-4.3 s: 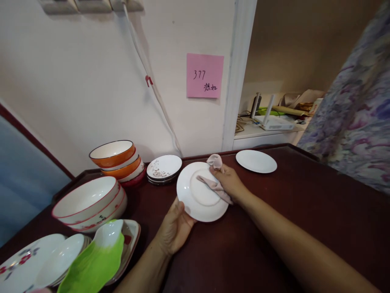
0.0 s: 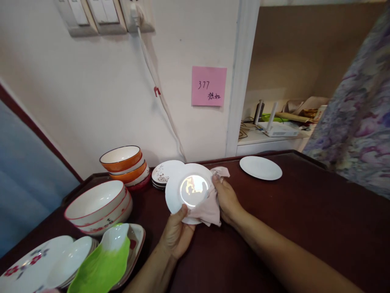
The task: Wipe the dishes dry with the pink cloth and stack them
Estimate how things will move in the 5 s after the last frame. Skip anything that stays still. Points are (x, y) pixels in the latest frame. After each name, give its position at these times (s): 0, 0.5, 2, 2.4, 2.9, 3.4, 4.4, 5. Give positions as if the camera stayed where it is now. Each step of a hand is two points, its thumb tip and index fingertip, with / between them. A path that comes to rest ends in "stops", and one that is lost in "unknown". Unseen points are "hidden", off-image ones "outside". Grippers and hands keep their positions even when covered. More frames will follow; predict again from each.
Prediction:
small white floral plate: (191, 192) (200, 177) (198, 197) (202, 202) (190, 195) (206, 202) (197, 191) (191, 189)
pink cloth: (208, 203) (216, 188) (220, 175) (203, 178) (194, 195) (212, 181) (211, 178) (209, 182)
left hand: (187, 202)/(186, 186) (175, 193)/(194, 188) (180, 195)/(191, 190) (180, 195)/(196, 189) (169, 195)/(187, 187) (201, 208)/(197, 194) (194, 202)/(191, 190) (193, 200)/(187, 187)
right hand: (215, 174)/(206, 174) (212, 191)/(207, 182) (222, 171)/(213, 169) (200, 199)/(195, 184) (200, 213)/(195, 208) (212, 181)/(208, 174) (206, 183)/(208, 171) (203, 184)/(205, 174)

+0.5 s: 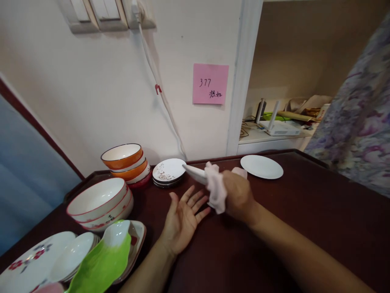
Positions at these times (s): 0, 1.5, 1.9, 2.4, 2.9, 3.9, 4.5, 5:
small white floral plate: (200, 175) (198, 195) (202, 200) (190, 193) (206, 200) (197, 189) (191, 187) (191, 189)
pink cloth: (216, 186) (220, 173) (203, 176) (194, 193) (212, 179) (212, 176) (210, 180) (205, 175)
left hand: (176, 191)/(194, 186) (180, 193)/(191, 188) (180, 193)/(196, 187) (169, 193)/(188, 185) (201, 206)/(197, 192) (194, 200)/(191, 188) (193, 198)/(187, 185) (185, 193)/(185, 186)
right hand: (212, 188)/(208, 180) (223, 169)/(214, 167) (200, 197)/(195, 182) (200, 211)/(195, 206) (212, 179)/(208, 173) (207, 181)/(208, 169) (204, 182)/(205, 172) (204, 190)/(197, 182)

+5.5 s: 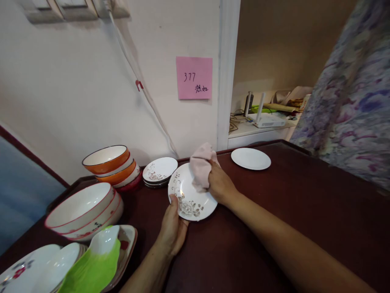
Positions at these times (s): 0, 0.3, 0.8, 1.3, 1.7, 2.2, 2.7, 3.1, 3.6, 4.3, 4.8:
small white floral plate: (193, 191) (186, 189) (184, 190) (211, 154) (252, 147) (254, 154) (250, 154) (249, 154) (248, 154) (248, 161) (248, 161)
pink cloth: (203, 166) (216, 173) (215, 200) stops
left hand: (176, 193)/(184, 186) (168, 191)/(176, 183) (167, 193)/(173, 181) (175, 188)/(184, 182) (182, 190)/(190, 185) (184, 192)/(191, 186) (185, 193)/(191, 187) (184, 192)/(192, 187) (185, 192)/(193, 188) (164, 194)/(180, 188) (162, 195)/(178, 190)
right hand: (204, 180)/(197, 167) (217, 176)/(213, 177) (203, 172)/(205, 176) (230, 150)/(228, 154) (269, 151)/(267, 150) (269, 157)/(271, 158) (260, 160)/(270, 159) (260, 160)/(274, 157) (260, 156)/(272, 156) (188, 168)/(183, 164) (173, 181)/(167, 179)

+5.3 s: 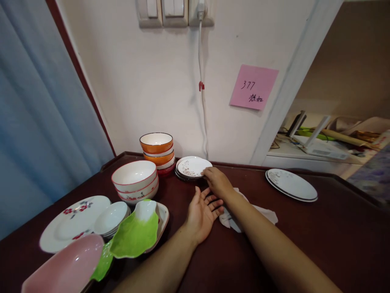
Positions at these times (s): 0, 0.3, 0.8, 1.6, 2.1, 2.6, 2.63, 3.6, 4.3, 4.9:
pink cloth: (242, 215) (242, 215) (242, 215) (229, 184) (231, 183) (236, 187) (230, 191) (228, 201) (250, 197) (230, 195)
small white floral plate: (194, 166) (198, 165) (212, 184) (219, 192) (226, 198) (226, 200) (227, 201) (242, 222) (241, 208) (217, 182)
left hand: (198, 186)/(212, 188) (200, 186)/(212, 186) (209, 192)/(208, 182) (207, 187)/(218, 185) (208, 188)/(222, 187) (209, 188)/(221, 186) (208, 188)/(221, 186) (236, 215)/(234, 201) (229, 208)/(232, 200) (215, 194)/(218, 187)
right hand: (205, 176)/(200, 175) (211, 172)/(205, 171) (251, 194)/(245, 179) (228, 191)/(218, 183) (232, 192)/(225, 187) (226, 195)/(216, 180) (224, 199)/(213, 182) (232, 189)/(224, 183) (249, 186)/(245, 180) (234, 185)/(235, 179)

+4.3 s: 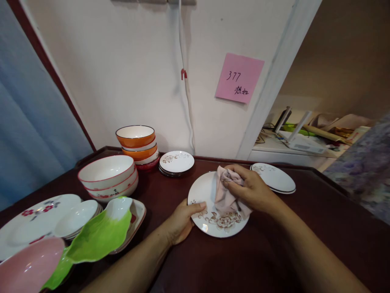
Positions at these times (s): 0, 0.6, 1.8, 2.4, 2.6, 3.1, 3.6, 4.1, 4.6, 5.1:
pink cloth: (229, 192) (211, 191) (217, 182) (202, 205) (216, 184) (202, 191) (205, 190) (212, 179) (200, 197) (212, 178)
small white floral plate: (218, 204) (197, 178) (205, 190) (212, 194) (211, 198) (205, 188) (196, 185) (208, 197) (202, 187) (196, 185)
left hand: (206, 204)/(211, 196) (194, 190)/(198, 183) (191, 186)/(199, 183) (191, 185)/(204, 184) (192, 186)/(205, 184) (185, 183)/(199, 183) (181, 183)/(192, 179) (188, 184)/(200, 179) (181, 181)/(198, 183) (181, 182)/(191, 176)
right hand: (227, 182)/(224, 175) (214, 181)/(217, 175) (222, 179)/(222, 163) (204, 196)/(192, 189) (218, 182)/(210, 177) (192, 214)/(182, 198) (201, 202)/(191, 193) (206, 191)/(197, 177) (190, 216)/(179, 198) (211, 191)/(201, 178)

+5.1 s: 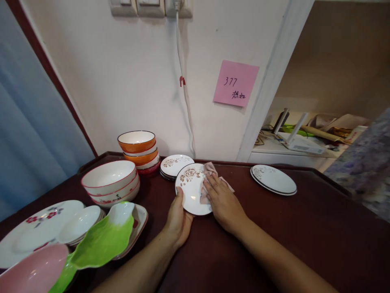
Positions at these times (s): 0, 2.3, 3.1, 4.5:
pink cloth: (213, 181) (201, 191) (229, 193) (224, 184)
small white floral plate: (197, 189) hidden (228, 228) (214, 203)
right hand: (212, 194)/(202, 181) (191, 215)/(180, 195) (220, 183)/(213, 180) (221, 182)/(213, 169)

